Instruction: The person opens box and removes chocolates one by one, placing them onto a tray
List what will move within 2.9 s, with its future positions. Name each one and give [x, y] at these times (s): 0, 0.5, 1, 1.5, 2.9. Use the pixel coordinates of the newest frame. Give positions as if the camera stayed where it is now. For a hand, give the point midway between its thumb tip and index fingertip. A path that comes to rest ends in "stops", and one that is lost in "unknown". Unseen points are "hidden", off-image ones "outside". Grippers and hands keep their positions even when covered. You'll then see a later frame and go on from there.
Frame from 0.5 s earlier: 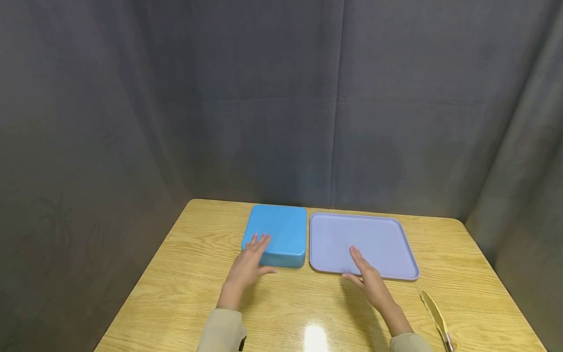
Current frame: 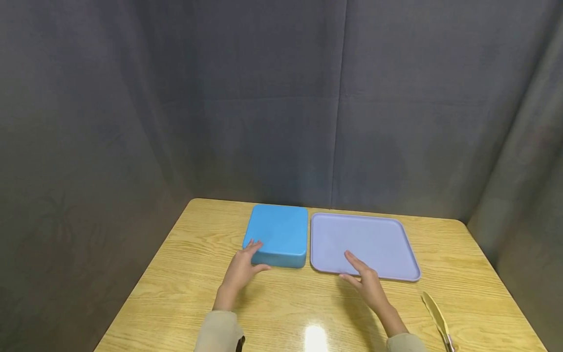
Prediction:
left hand: [269, 250] [263, 246] [256, 245] [252, 241] [245, 235]
right hand: [341, 260] [333, 260] [323, 257] [319, 251] [306, 244]

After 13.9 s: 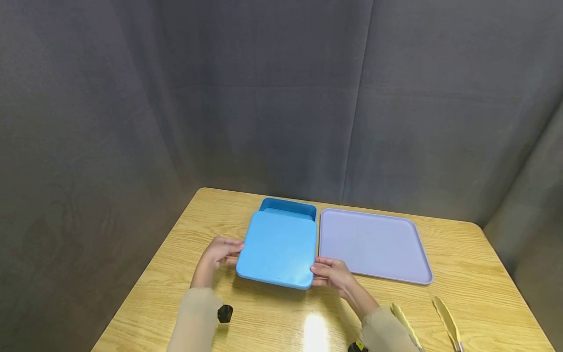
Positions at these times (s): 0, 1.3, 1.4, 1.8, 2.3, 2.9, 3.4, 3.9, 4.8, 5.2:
blue square box lid: [278, 249] [268, 281] [267, 284] [265, 293] [264, 297] [265, 302] stops
left hand: [248, 241] [236, 270] [236, 273] [234, 282] [234, 287] [235, 291] [235, 290] [235, 292] [233, 285] [231, 266]
right hand: [311, 259] [302, 292] [301, 295] [300, 305] [300, 309] [300, 311] [300, 314] [300, 317] [304, 310] [308, 297]

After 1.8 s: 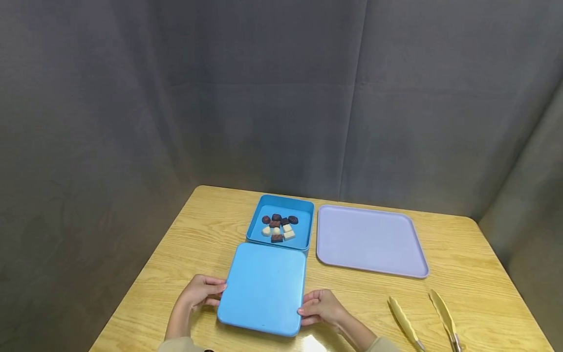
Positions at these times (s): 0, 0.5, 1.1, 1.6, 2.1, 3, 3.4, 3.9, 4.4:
blue square box lid: [264, 288] [263, 293] [264, 297] stops
left hand: [233, 278] [233, 283] [234, 287] [234, 287] [234, 288] [232, 282] [230, 263] [242, 249] [250, 236]
right hand: [299, 300] [298, 304] [299, 306] [298, 309] [299, 312] [303, 305] [306, 293] [311, 286] [314, 286]

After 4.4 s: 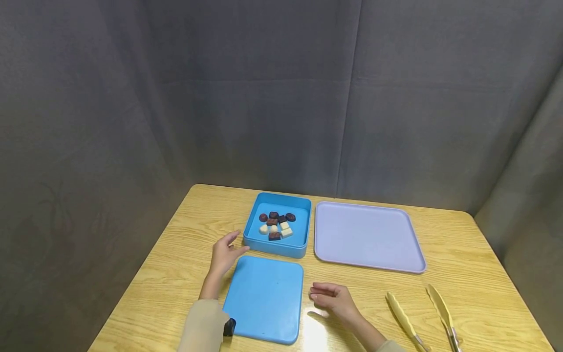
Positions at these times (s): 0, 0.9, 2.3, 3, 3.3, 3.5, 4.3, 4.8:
right hand: [312, 283] [315, 284] [319, 286] [323, 286] [329, 286] [333, 286] [351, 290] [367, 297]

